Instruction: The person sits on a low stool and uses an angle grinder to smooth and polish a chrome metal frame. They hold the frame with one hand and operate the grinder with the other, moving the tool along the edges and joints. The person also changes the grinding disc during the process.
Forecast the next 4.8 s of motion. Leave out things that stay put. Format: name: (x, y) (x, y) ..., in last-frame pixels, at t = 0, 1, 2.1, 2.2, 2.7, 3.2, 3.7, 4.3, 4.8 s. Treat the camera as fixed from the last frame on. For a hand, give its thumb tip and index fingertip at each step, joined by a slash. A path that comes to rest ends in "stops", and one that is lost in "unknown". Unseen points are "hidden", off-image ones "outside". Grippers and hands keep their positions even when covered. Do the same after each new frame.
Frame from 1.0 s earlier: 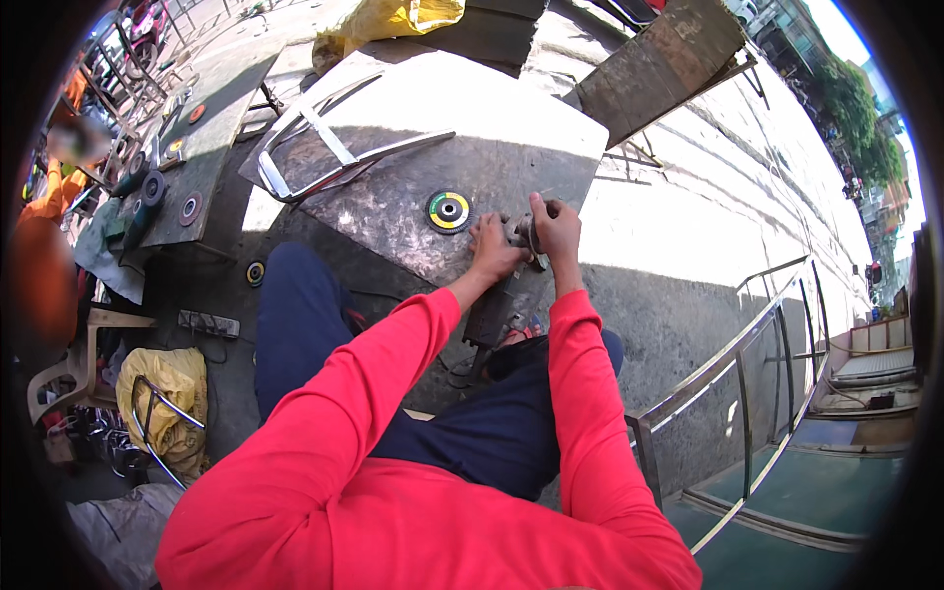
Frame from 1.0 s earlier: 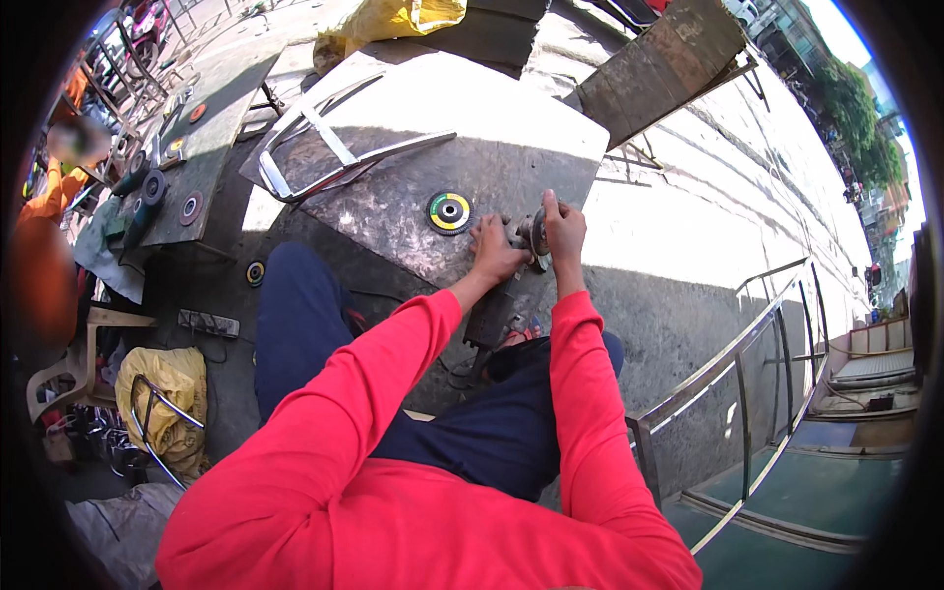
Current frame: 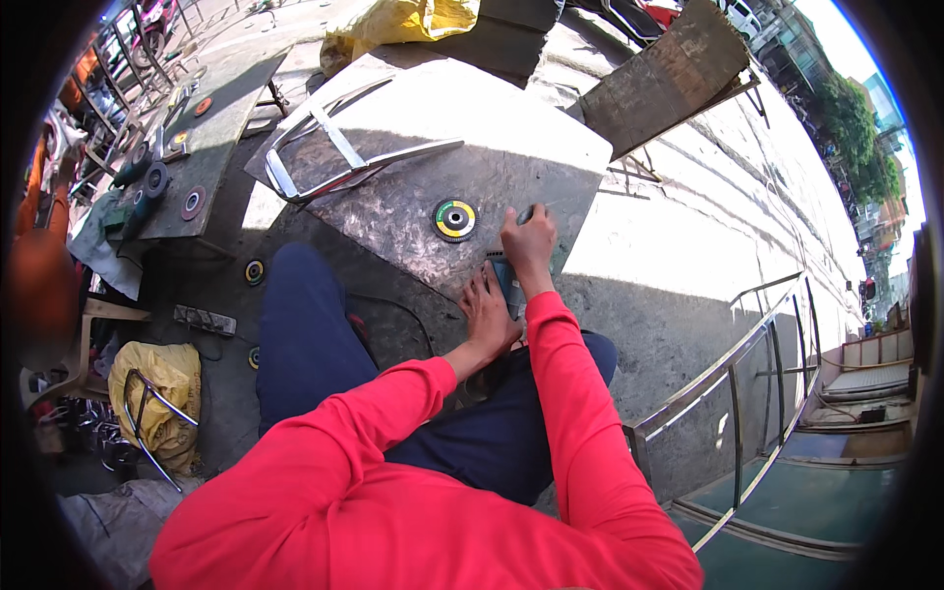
right hand: (511, 212)/(530, 212) (474, 226)/(491, 211) (539, 194)/(533, 190) (538, 207)/(537, 202) (534, 205)/(532, 199) (535, 203)/(532, 195) (536, 208)/(531, 197) (527, 213)/(528, 202) (524, 223)/(533, 206)

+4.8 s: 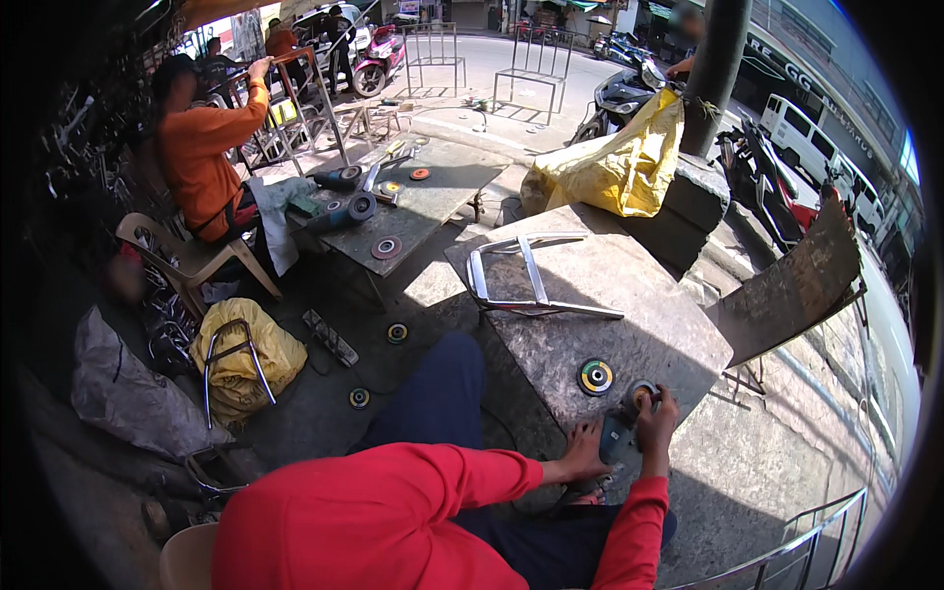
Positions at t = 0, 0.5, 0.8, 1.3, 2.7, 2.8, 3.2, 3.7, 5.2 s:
worn disc with orange center: (642, 397) (633, 390) (636, 395) (653, 386) (660, 390) (659, 390) (661, 383) (666, 352) (666, 352)
flap disc with yellow-green label: (596, 376) (596, 376) (596, 376) (596, 376) (598, 376) (598, 375) (591, 375) (584, 362) (574, 383)
small metal lock nut: (643, 397) (645, 394) (645, 394) (645, 394) (645, 394) (645, 394) (645, 394) (657, 381) (655, 395)
left hand: (609, 468)/(600, 416) (621, 401)/(609, 393) (624, 378)/(612, 385) (642, 364)/(628, 371) (590, 398)/(596, 350) (590, 398)/(596, 350) (586, 395)/(582, 343) (567, 359)/(569, 340) (565, 352)/(569, 371)
right hand: (647, 397)/(658, 386) (647, 396)/(656, 391) (649, 397)/(653, 395) (664, 390)/(656, 394) (662, 393)/(665, 397) (661, 392)/(664, 398) (668, 380)/(664, 386) (640, 380)/(648, 378) (653, 392)/(662, 395)

